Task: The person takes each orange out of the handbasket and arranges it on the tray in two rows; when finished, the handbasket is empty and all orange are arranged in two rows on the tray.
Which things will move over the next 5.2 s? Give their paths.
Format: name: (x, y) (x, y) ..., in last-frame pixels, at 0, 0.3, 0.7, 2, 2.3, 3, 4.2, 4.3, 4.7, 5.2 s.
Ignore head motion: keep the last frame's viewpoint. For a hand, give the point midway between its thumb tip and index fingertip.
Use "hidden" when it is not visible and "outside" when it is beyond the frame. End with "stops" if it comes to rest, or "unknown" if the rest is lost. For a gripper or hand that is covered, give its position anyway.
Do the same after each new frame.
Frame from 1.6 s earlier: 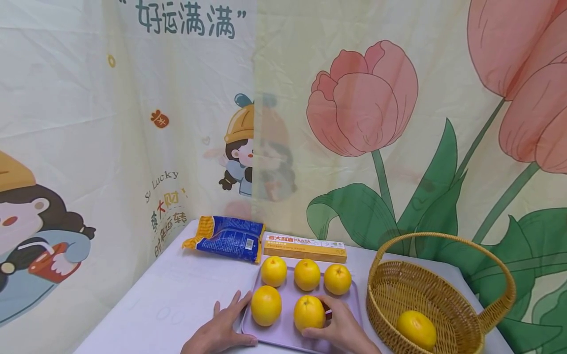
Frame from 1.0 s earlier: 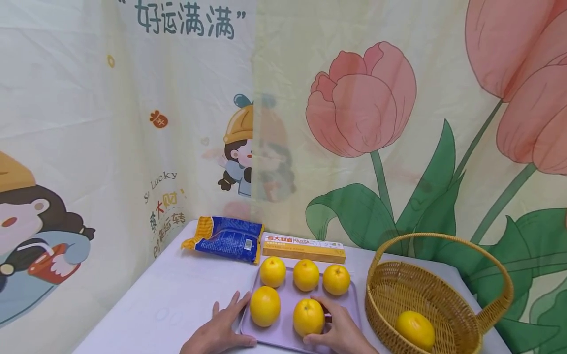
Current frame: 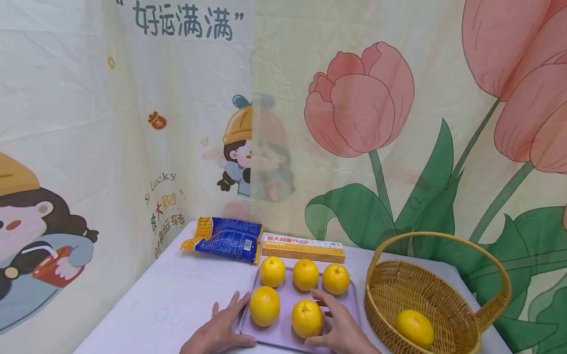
orange: (307, 319) (280, 323) stops
orange: (414, 328) (414, 328) (414, 328) (414, 332) (417, 334) (416, 323) (334, 316) stops
right hand: (306, 316) (324, 309) (377, 299) (397, 315) (399, 320) (404, 313) (329, 311) (328, 312) (332, 321) (331, 314)

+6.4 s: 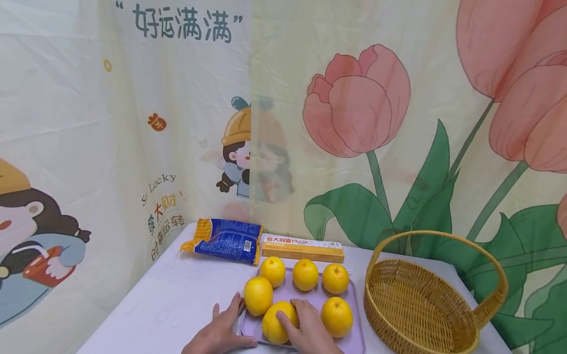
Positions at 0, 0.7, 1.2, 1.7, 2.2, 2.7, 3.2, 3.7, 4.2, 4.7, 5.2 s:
orange: (280, 323) (286, 319) (298, 313) stops
orange: (258, 295) (258, 295) (258, 295) (258, 295) (258, 295) (258, 295) (258, 296) (258, 302) (255, 308) (253, 308) (256, 303)
right hand: (280, 310) (280, 313) (290, 313) (293, 314) (292, 310) (267, 292) (246, 300) (249, 301) (249, 309) (247, 313) (250, 301)

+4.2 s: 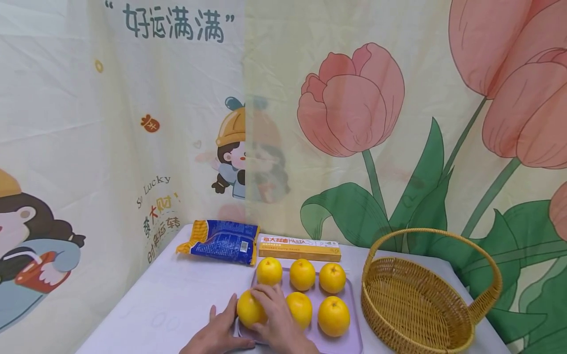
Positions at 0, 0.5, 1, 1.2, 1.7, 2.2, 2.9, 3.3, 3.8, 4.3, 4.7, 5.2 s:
right hand: (246, 311) (244, 315) (247, 303) (250, 299) (249, 307) (250, 309) (248, 305) (246, 306) (251, 305) stops

